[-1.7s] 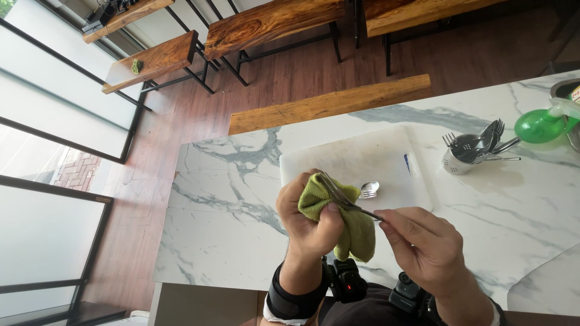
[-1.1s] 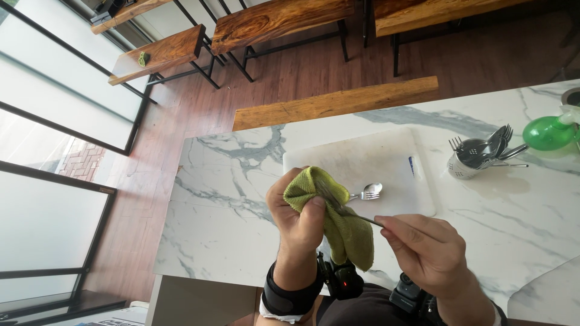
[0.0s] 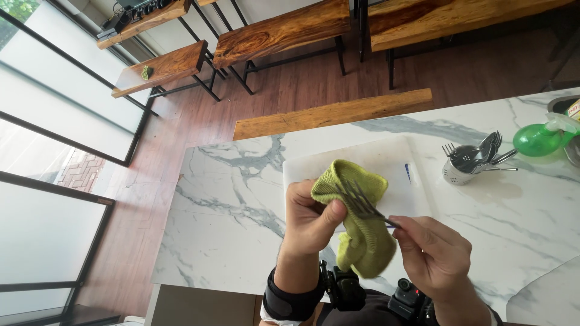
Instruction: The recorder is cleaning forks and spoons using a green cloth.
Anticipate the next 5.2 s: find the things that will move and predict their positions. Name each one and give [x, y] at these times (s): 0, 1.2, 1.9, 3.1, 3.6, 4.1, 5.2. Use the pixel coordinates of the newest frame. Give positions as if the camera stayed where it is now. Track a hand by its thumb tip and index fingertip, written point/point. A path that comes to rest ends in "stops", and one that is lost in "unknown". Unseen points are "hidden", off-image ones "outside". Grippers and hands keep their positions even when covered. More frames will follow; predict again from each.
green cleaning cloth: [356, 210] [360, 222] [344, 234] [334, 207] [311, 213] [317, 229] [245, 258]
large metal fork: [379, 215] [372, 217] [367, 228] [362, 210] [372, 211] [379, 225] [336, 237]
left hand: [339, 203]/[350, 194] [344, 201]/[353, 197] [314, 199]/[339, 201] [302, 180]/[321, 165] [297, 193]/[302, 175] [310, 216]/[321, 201] [237, 244]/[243, 236]
right hand: [396, 226]/[397, 215] [389, 230]/[382, 214] [377, 239]/[369, 221] [386, 225]/[379, 216] [391, 226]/[381, 218] [403, 239]/[388, 234] [346, 248]/[347, 249]

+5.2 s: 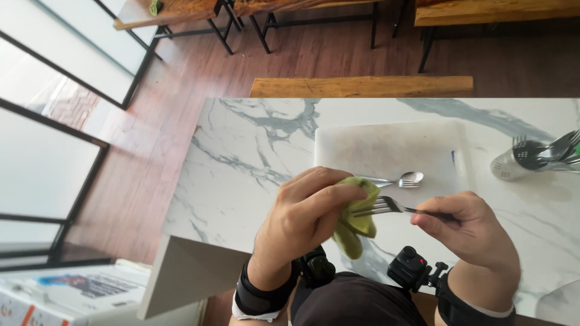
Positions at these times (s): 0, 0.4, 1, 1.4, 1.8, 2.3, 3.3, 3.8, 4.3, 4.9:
green cleaning cloth: [355, 213] [284, 206] [300, 208] [349, 211] [395, 262] [394, 253] [296, 209] [300, 214] [304, 219] [306, 239]
large metal fork: [404, 209] [372, 212] [394, 217] [423, 213] [442, 210] [469, 204] [368, 209] [358, 208] [356, 223] [358, 252]
left hand: [340, 198]/[360, 188] [289, 207]/[299, 187] [314, 212]/[319, 185] [353, 220]/[364, 200] [390, 227]/[387, 224] [407, 212]/[393, 204] [304, 195]/[298, 191] [314, 203]/[310, 197] [318, 205]/[313, 200] [324, 226]/[321, 218]
right hand: [417, 222]/[416, 223] [380, 228]/[374, 231] [400, 237]/[396, 239] [433, 233]/[427, 234] [454, 226]/[447, 237] [497, 222]/[468, 231] [382, 215]/[387, 210] [370, 219]/[378, 210] [365, 232]/[379, 232] [375, 257]/[384, 247]

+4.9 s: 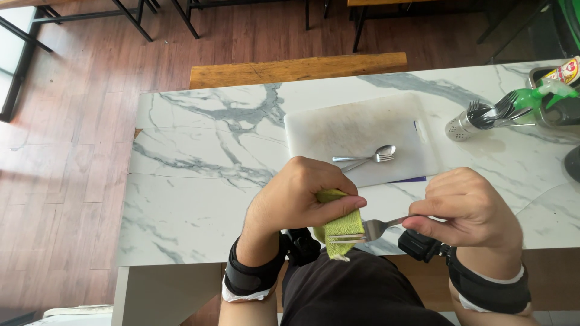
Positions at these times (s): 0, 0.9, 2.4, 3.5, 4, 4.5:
green cleaning cloth: [341, 224] [339, 201] [329, 183] [271, 192] [234, 202] [223, 201]
large metal fork: [386, 225] [391, 189] [406, 181] [356, 201] [339, 203] [327, 205]
left hand: [359, 206]/[352, 199] [358, 172]/[335, 167] [314, 162]/[312, 159] [267, 177]/[253, 180] [235, 187]/[215, 190] [229, 191]/[199, 199]
right hand: [404, 226]/[410, 215] [404, 195]/[414, 189] [418, 183]/[419, 182] [363, 209]/[373, 206] [352, 212]/[350, 210] [338, 210]/[336, 209]

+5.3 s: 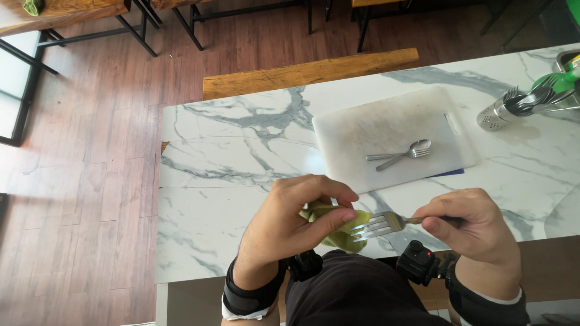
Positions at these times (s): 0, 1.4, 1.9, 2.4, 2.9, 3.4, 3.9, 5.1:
green cleaning cloth: [343, 228] [327, 247] [327, 261] [339, 239] [350, 212] [359, 221] [356, 220] [312, 178]
large metal fork: [405, 220] [380, 231] [386, 252] [394, 236] [394, 218] [398, 233] [384, 220] [386, 217]
left hand: [351, 213]/[348, 201] [366, 220]/[358, 217] [368, 248]/[368, 241] [350, 201]/[356, 203] [343, 213]/[365, 198] [355, 230]/[369, 210] [360, 218]/[370, 201] [345, 203]/[350, 202]
right hand: [423, 224]/[417, 218] [397, 238]/[401, 230] [398, 255]/[404, 238] [406, 241]/[410, 229] [403, 224]/[410, 218] [411, 235]/[418, 226] [406, 223]/[405, 225] [409, 220]/[406, 218]

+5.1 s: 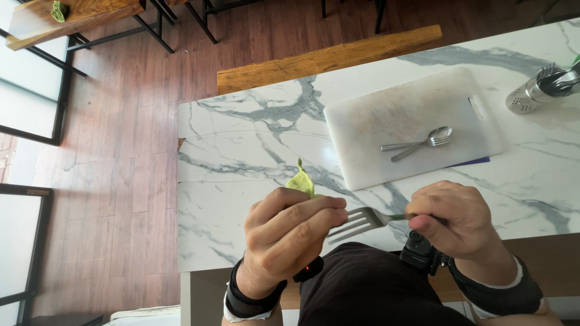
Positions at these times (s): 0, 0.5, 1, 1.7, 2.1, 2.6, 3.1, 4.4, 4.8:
green cleaning cloth: [302, 185] [319, 228] [376, 200] [341, 141] [375, 144] [471, 109] [491, 89] [455, 119] [499, 113]
large metal fork: [389, 217] [410, 181] [450, 132] [379, 140] [394, 146] [448, 119] [469, 101] [446, 121] [514, 118]
left hand: [338, 208]/[340, 209] [338, 202]/[334, 187] [387, 211]/[386, 182] [335, 156]/[353, 159] [386, 149]/[377, 130] [452, 118]/[482, 101] [489, 89]/[501, 70] [490, 121]/[465, 111] [511, 121]/[517, 110]
right hand: [412, 220]/[412, 217] [437, 195]/[430, 205] [381, 199]/[420, 177] [392, 168]/[389, 189] [415, 176]/[421, 197] [460, 158]/[454, 173] [479, 137]/[457, 147] outside outside

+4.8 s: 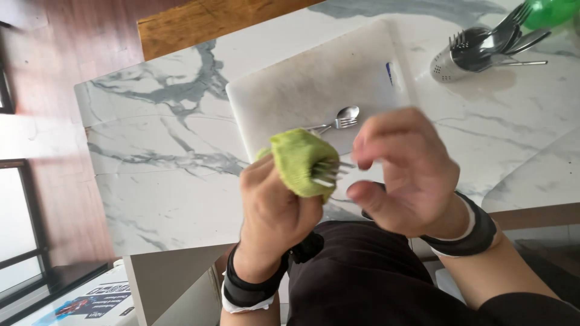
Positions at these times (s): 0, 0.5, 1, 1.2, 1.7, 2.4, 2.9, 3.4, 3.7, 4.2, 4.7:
green cleaning cloth: [299, 163] [324, 184] [336, 211] [328, 224] [306, 242] [309, 242] [295, 249] [289, 245] [293, 250] [296, 259] [246, 240]
large metal fork: [317, 170] [336, 199] [366, 202] [351, 215] [336, 232] [323, 223] [283, 216] [278, 223] [283, 228] [300, 247] [326, 232]
left hand: [316, 173]/[318, 162] [335, 203]/[343, 169] [354, 231]/[357, 212] [327, 227]/[329, 228] [310, 244]/[315, 235] [312, 243]/[311, 241] [278, 217]/[295, 224] [274, 229]/[285, 214] [272, 228]/[288, 228] [285, 245]/[298, 242] [324, 244]/[311, 254]
right hand: [354, 189]/[360, 152] [354, 192]/[357, 185] [383, 218]/[358, 190] [361, 214]/[361, 213] [349, 239]/[351, 223] [334, 235]/[349, 222] [337, 284]/[303, 212] [316, 230]/[302, 188] [320, 223]/[321, 222] [366, 264]/[357, 227] [371, 265]/[366, 219]

